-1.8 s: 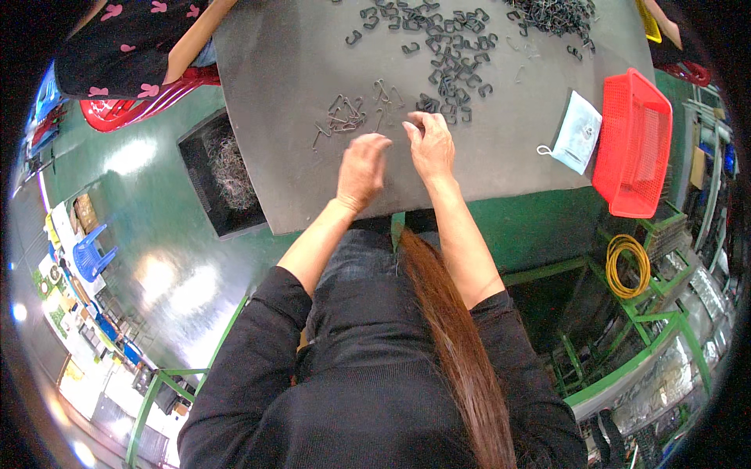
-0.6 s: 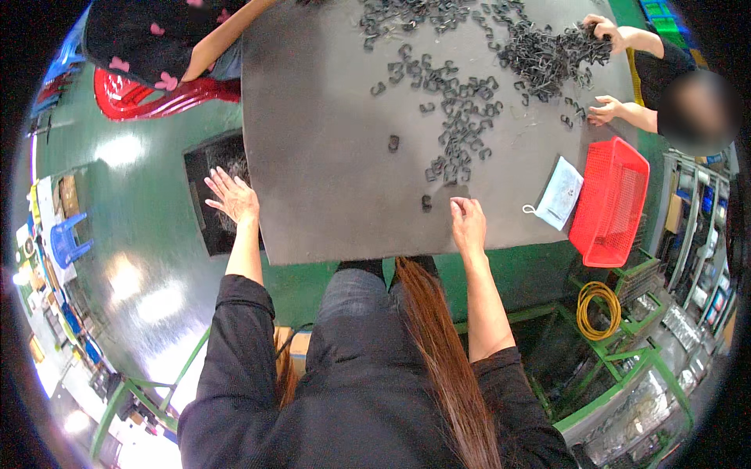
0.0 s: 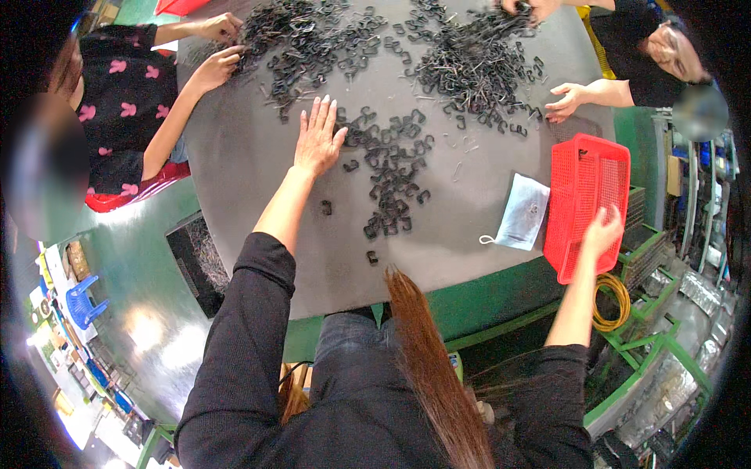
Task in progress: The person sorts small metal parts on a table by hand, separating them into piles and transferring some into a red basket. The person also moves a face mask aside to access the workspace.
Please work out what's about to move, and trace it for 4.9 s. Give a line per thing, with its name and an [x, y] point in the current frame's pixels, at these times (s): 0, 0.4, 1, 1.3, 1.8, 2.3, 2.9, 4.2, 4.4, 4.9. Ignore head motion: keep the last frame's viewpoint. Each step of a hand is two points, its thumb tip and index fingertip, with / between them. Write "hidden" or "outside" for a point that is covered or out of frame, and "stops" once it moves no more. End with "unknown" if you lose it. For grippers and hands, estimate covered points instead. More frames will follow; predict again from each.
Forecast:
red plastic basket: [589, 205] [583, 214] [580, 293] [511, 339] [404, 295] [405, 293] [404, 295] [396, 291] stops
bunch of black C-shaped clips: [391, 164] [394, 170] [386, 196] [371, 181] [383, 201] [375, 195] [375, 195] [349, 250] [342, 223] [386, 296]
left hand: [342, 128]/[332, 101] [378, 155]/[382, 124] [408, 186]/[430, 163] [427, 190]/[445, 166] [417, 258]/[442, 244] [402, 303]/[423, 291] [398, 126]/[404, 95] [363, 193]/[369, 168] [352, 169]/[358, 142] [388, 282]/[399, 262]
right hand: [602, 207]/[613, 204] [607, 226]/[622, 222] [591, 336]/[593, 329] [505, 382]/[513, 374] [412, 324]/[418, 318] [406, 315]/[413, 307] [408, 320]/[416, 312] [405, 321]/[411, 312] stops

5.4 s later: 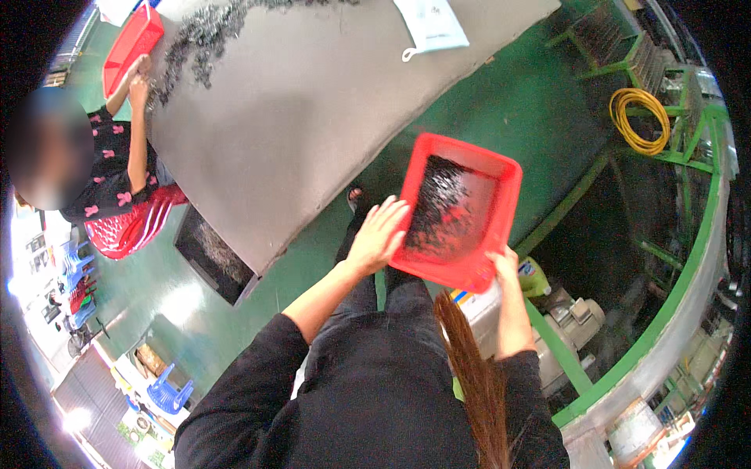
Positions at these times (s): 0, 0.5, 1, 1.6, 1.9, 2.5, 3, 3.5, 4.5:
red plastic basket: [455, 211] [560, 139] [520, 18] outside stops
bunch of black C-shaped clips: [438, 205] [531, 128] [497, 23] hidden hidden hidden hidden hidden hidden
handful of mixed clips and wire hooks: hidden hidden hidden hidden hidden hidden hidden [217, 35] [191, 1]
left hand: [401, 235]/[405, 206] [344, 131]/[337, 107] [318, 92]/[304, 74] [301, 116]/[272, 127] [301, 111]/[265, 122] [243, 123]/[221, 125] [243, 121]/[222, 125] unknown
right hand: [488, 254]/[490, 241] [601, 190]/[602, 171] [573, 36]/[563, 25] outside [317, 7]/outside [199, 47]/[184, 35] [208, 40]/[198, 42] [224, 44]/[208, 37] [197, 4]/[188, 6]

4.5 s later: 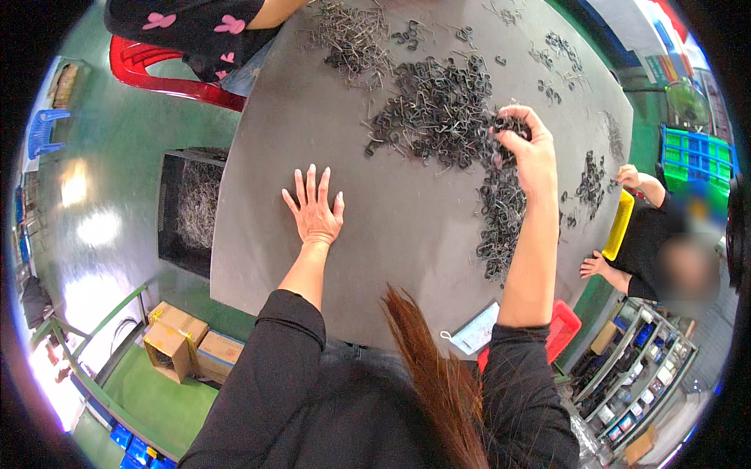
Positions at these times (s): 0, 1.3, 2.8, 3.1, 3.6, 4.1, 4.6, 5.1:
handful of mixed clips and wire hooks: [509, 129] [408, 233] [408, 236] [375, 237] [395, 245] [380, 245] stops
left hand: [338, 196]/[326, 169] [371, 243]/[377, 225] [392, 230]/[406, 218] [351, 209]/[357, 192] [391, 238]/[402, 222] [356, 276]/[371, 260] [369, 278]/[380, 260] [389, 277]/[399, 266]
right hand: [501, 132]/[501, 114] [445, 236]/[444, 228] [428, 208]/[451, 188] [367, 209]/[371, 183] [410, 251]/[420, 229] [393, 280]/[408, 260] [416, 263]/[424, 245] [405, 274]/[410, 255]

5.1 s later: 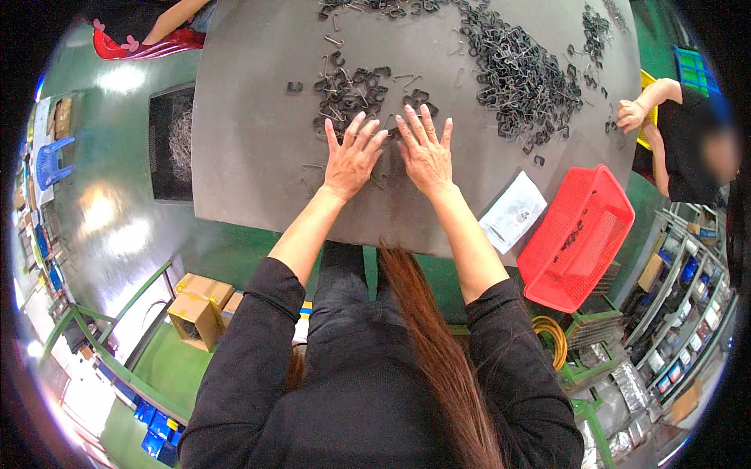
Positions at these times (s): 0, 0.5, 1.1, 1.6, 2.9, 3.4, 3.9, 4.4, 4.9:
handful of mixed clips and wire hooks: [352, 96] [352, 96] [352, 96] [352, 96] [327, 96] [334, 103] [329, 101] [313, 105] [313, 105]
left hand: [378, 151]/[385, 132] [390, 140]/[390, 135] [371, 144]/[371, 123] [414, 147]/[412, 133] [359, 112]/[369, 88] [348, 99]/[355, 75] [319, 101]/[319, 80] [304, 116]/[305, 95] [406, 176]/[402, 140]
right hand: [398, 145]/[397, 119] [408, 157]/[419, 131] [429, 164]/[445, 141] [447, 161]/[470, 144] [388, 128]/[398, 102] [358, 101]/[361, 80] [347, 73]/[348, 54] [376, 86]/[373, 64] [416, 125]/[422, 99]

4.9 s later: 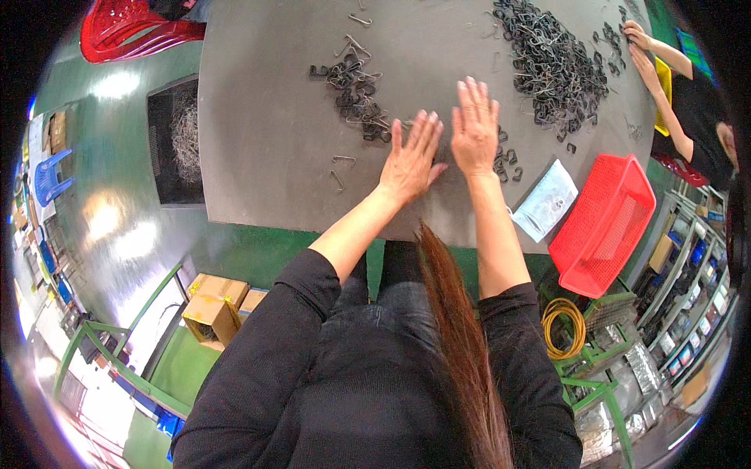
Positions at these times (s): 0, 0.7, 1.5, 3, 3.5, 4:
left hand: [442, 164]/[437, 126] [363, 146]/[368, 115] [363, 144]/[357, 117] [344, 161]/[361, 127] [393, 136]/[404, 110] [400, 179]/[405, 145]
right hand: [454, 111]/[461, 83] [383, 133]/[376, 111] [433, 143]/[442, 121] unknown

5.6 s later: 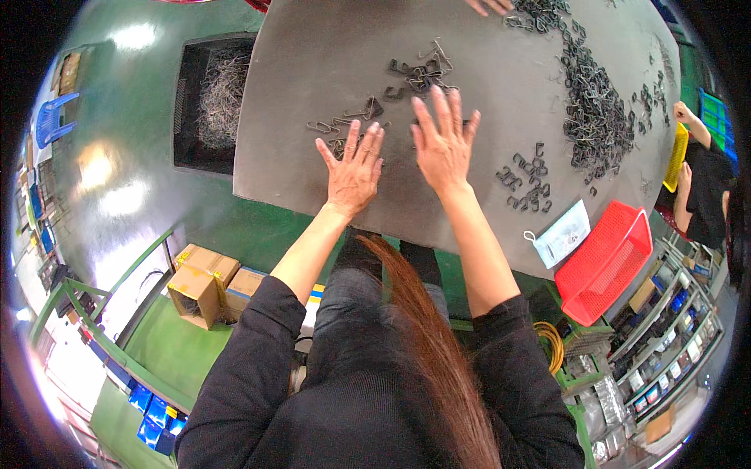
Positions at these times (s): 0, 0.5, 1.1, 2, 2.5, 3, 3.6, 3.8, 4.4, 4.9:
left hand: [379, 160]/[383, 131] [411, 141]/[416, 111] [388, 171]/[403, 145] [394, 173]/[413, 150] [401, 157]/[406, 125] [436, 151]/[435, 112] [414, 152]/[418, 123] [410, 145]/[420, 118] [407, 153]/[417, 125] [412, 160]/[405, 128]
right hand: [414, 127]/[415, 102] [441, 142]/[444, 116] [427, 128]/[432, 100] [452, 149]/[456, 126] [477, 160]/[489, 137] [474, 115]/[484, 93] [462, 130]/[465, 119] [472, 102]/[479, 97] [443, 117]/[453, 119] [450, 156]/[461, 137]

